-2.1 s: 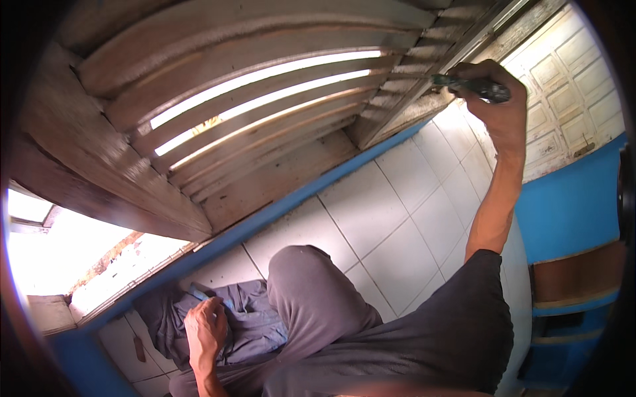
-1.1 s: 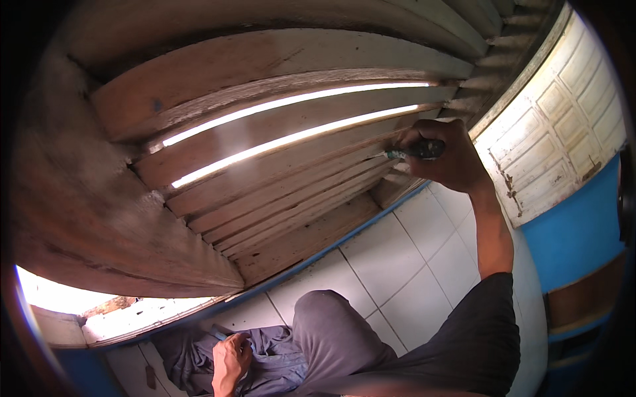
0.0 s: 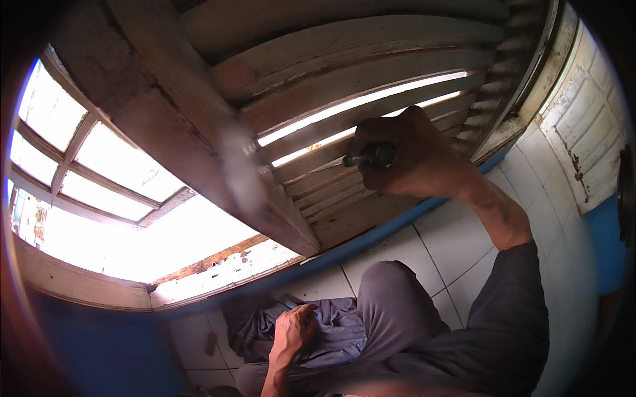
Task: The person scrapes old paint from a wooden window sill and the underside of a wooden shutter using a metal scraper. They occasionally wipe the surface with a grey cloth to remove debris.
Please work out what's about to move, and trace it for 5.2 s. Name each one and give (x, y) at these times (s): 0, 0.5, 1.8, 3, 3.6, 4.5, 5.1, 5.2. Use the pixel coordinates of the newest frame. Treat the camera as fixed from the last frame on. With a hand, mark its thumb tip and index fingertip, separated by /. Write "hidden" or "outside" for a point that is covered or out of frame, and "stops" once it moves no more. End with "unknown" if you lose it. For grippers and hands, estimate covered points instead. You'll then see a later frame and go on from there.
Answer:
green-handled metal scraper: (358, 160) (338, 168) (402, 201) (373, 173) (363, 191) (335, 219) (363, 227) (371, 225)
left hand: (313, 318)/(313, 308) (310, 320)/(309, 308) (284, 334)/(284, 326) (293, 334)/(295, 325) (294, 330)/(296, 321) (285, 330)/(288, 320) stops
right hand: (376, 165)/(367, 153) (341, 187)/(337, 170) (404, 215)/(403, 197) (381, 180)/(380, 167) (370, 198)/(368, 193) (335, 205)/(345, 206) (372, 238)/(372, 231) (384, 242)/(381, 234)

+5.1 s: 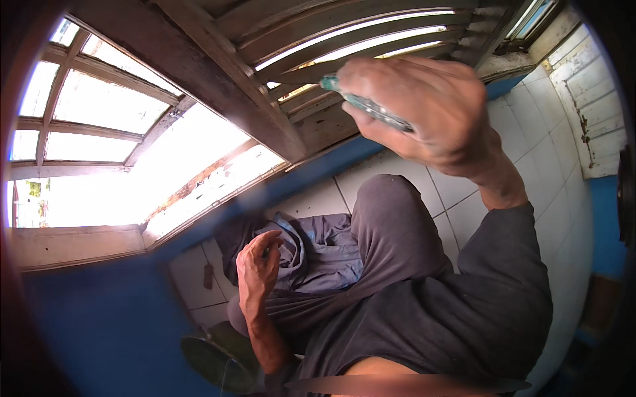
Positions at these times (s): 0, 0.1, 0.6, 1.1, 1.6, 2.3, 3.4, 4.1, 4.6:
green-handled metal scraper: (343, 90) (351, 82) (317, 64) (311, 59) (377, 56) (418, 44) (446, 18) (486, 12) (523, 38)
left hand: (274, 245)/(277, 234) (276, 243)/(278, 231) (276, 242)/(278, 230) (278, 243)/(277, 231) (283, 242)/(282, 231) (282, 235)/(283, 228) (277, 236)/(278, 228) (272, 229)/(276, 220) (272, 232)/(276, 222)
right hand: (356, 110)/(353, 89) (371, 110)/(363, 86) (333, 88)/(320, 67) (316, 70)/(292, 52) (384, 71)/(375, 45) (417, 54)/(403, 15) (464, 40)/(460, 15) (494, 18)/(497, 8) (525, 55)/(527, 35)

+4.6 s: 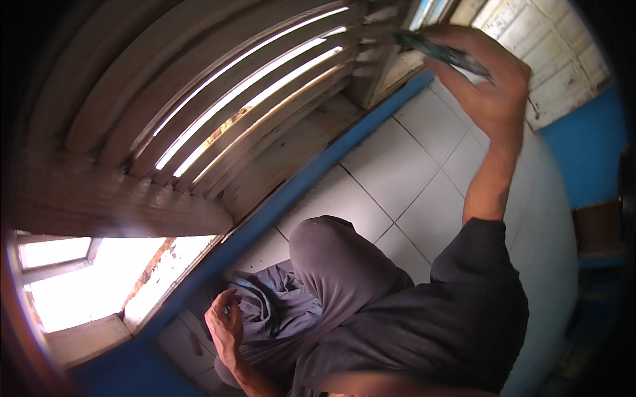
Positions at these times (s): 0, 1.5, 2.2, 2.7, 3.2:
green-handled metal scraper: (417, 43) (355, 67) (366, 64) (362, 84) (351, 81)
right hand: (423, 61)/(421, 38) (374, 71)/(363, 55) (383, 74)/(369, 54) (376, 88)/(367, 74) (364, 84)/(353, 72)

